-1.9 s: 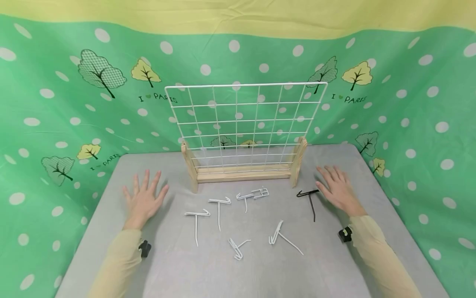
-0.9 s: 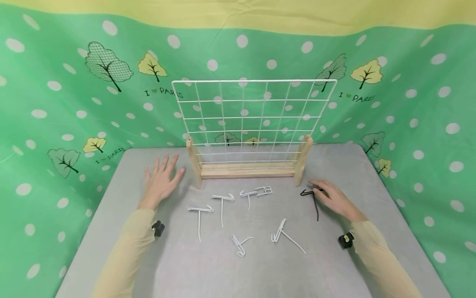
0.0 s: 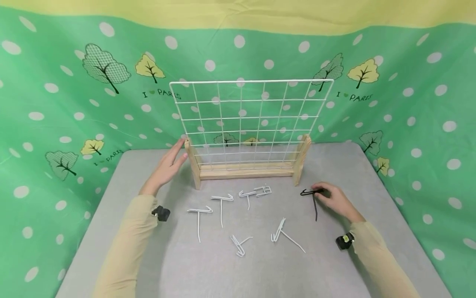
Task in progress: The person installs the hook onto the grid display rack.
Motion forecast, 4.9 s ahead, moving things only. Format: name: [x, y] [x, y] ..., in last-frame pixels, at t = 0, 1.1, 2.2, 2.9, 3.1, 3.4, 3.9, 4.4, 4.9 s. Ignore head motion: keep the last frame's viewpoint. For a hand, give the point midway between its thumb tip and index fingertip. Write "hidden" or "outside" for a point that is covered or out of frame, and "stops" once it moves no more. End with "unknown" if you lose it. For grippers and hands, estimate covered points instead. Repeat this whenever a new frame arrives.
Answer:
black wire hook: [313, 194] [316, 183] [304, 160] [301, 151] [302, 147] [307, 140] [310, 132] [305, 131] [293, 131]
right hand: [312, 192] [320, 181] [310, 159] [306, 148] [308, 144] [312, 137] [315, 126] [309, 127] [297, 128]

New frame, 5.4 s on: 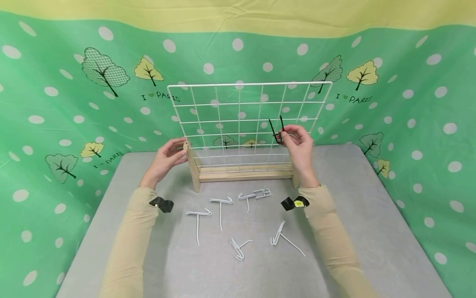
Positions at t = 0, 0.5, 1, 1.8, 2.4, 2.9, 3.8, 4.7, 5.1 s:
right hand: [281, 130] [275, 129] [273, 129] [272, 134] [275, 142] [276, 149] [272, 166] [268, 181] [266, 186]

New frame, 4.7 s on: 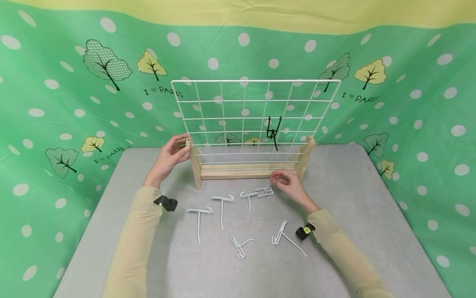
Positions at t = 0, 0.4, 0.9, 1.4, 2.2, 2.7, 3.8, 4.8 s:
right hand: [271, 180] [269, 185] [267, 186] [265, 189] [266, 193] [266, 198] [264, 196] [275, 187]

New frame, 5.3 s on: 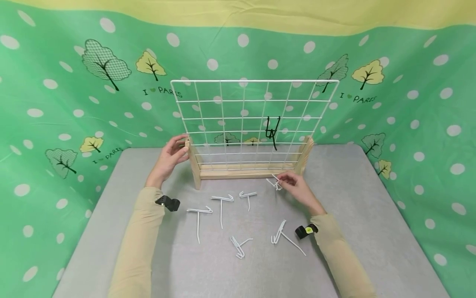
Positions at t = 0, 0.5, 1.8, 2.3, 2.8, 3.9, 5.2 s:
short white wire hook: [274, 183] [279, 178] [285, 168] [288, 167] [290, 166] [291, 162] [284, 151]
right hand: [277, 182] [281, 177] [288, 168] [291, 166] [294, 164] [294, 160] [287, 149]

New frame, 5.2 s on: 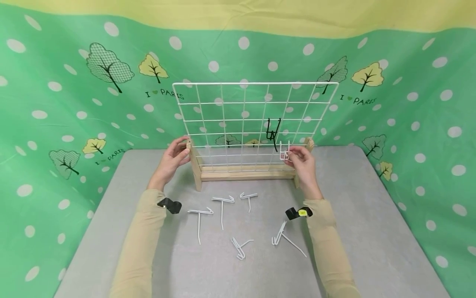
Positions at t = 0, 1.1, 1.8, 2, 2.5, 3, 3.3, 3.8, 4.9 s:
right hand: [287, 150] [283, 160] [276, 178] [276, 182] [273, 195] [274, 212] [277, 220] [282, 234] [278, 223]

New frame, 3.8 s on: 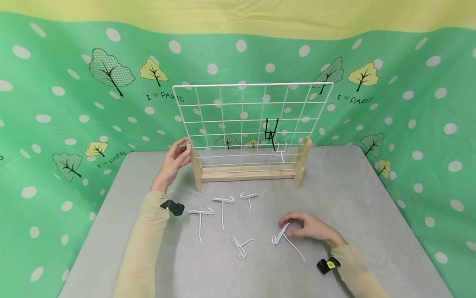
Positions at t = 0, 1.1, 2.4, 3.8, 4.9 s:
long white wire hook: [283, 235] [279, 224] [281, 191] [295, 174] [306, 164]
right hand: [282, 232] [277, 221] [283, 189] [297, 173] [309, 161]

